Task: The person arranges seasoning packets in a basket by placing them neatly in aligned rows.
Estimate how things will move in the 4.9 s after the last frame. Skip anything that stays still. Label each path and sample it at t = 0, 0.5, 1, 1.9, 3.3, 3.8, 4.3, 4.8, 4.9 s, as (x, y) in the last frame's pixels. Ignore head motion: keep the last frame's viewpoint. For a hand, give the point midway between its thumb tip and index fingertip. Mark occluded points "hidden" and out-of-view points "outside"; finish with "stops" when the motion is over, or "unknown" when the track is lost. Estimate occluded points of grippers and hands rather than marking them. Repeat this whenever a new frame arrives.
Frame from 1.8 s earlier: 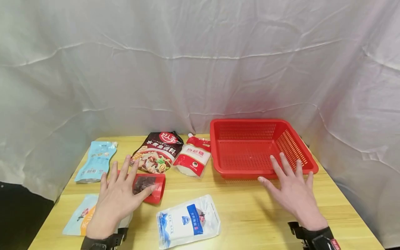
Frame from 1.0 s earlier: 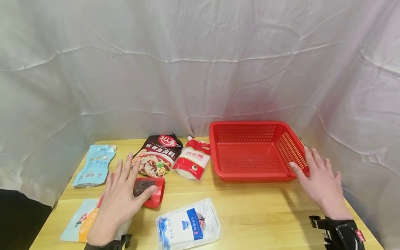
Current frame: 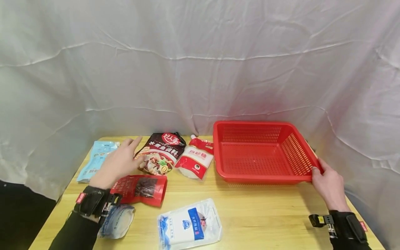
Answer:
dark red and black fish seasoning packet: (161, 153) (161, 153) (160, 153) (162, 153) (157, 145) (155, 142) (152, 138) (150, 134) (151, 132)
left hand: (145, 146) (147, 139) (147, 147) (150, 158) (141, 143) (140, 142) (137, 140) (135, 138) (135, 137)

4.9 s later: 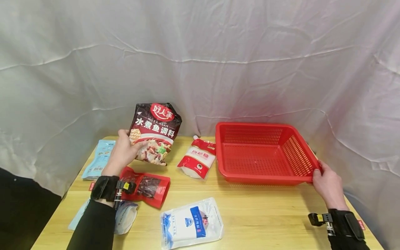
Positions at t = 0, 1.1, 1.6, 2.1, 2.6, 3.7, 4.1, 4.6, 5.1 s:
dark red and black fish seasoning packet: (156, 133) (172, 127) (185, 129) (187, 129) (187, 130) (205, 137) stops
left hand: (139, 137) (156, 136) (171, 137) (171, 138) (172, 138) (187, 142) (188, 143) (188, 145) (189, 141)
right hand: (321, 163) (320, 163) (317, 157) (270, 135) (237, 131) (219, 130) (218, 131) (217, 129) (214, 127)

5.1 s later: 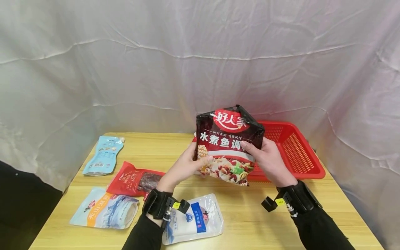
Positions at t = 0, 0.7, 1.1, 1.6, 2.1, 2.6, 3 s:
dark red and black fish seasoning packet: (228, 146) (222, 148) (223, 149) (226, 151) (229, 150) (232, 149) (237, 146)
left hand: (212, 147) (211, 144) (211, 144) (215, 143) (219, 141) stops

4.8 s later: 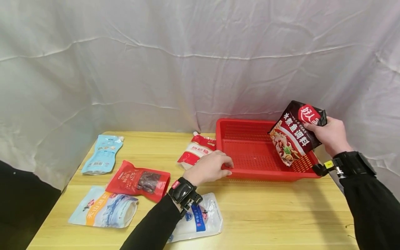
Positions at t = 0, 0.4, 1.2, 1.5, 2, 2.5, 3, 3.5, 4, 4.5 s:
dark red and black fish seasoning packet: hidden (296, 140) (300, 143) (302, 144) (302, 144) stops

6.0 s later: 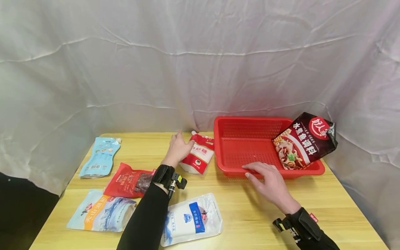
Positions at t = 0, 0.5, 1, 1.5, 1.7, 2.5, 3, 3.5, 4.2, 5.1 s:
red and white spouted sugar pouch: (198, 154) (198, 154) (198, 154) (199, 154) (199, 154) (195, 154) (193, 151) (190, 147) (188, 138) (201, 142)
left hand: (188, 136) (189, 149) (193, 155) (193, 156) (190, 153) (188, 154) (187, 151) (184, 148) (181, 145) (193, 149)
right hand: (246, 171) (246, 171) (246, 171) (246, 171) (246, 171) (246, 171) (246, 171) (246, 171) (245, 166) (238, 128)

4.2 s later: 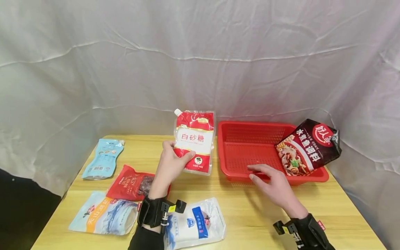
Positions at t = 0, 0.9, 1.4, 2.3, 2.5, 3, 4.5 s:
red and white spouted sugar pouch: (194, 142) (209, 146) (215, 147) (219, 148) (219, 146) (222, 138) (228, 150)
left hand: (186, 148) (198, 152) (203, 153) (206, 154) (205, 152) (195, 143) (202, 149)
right hand: (249, 171) (243, 132) (230, 131) (230, 134) (231, 133) (238, 129) (246, 133)

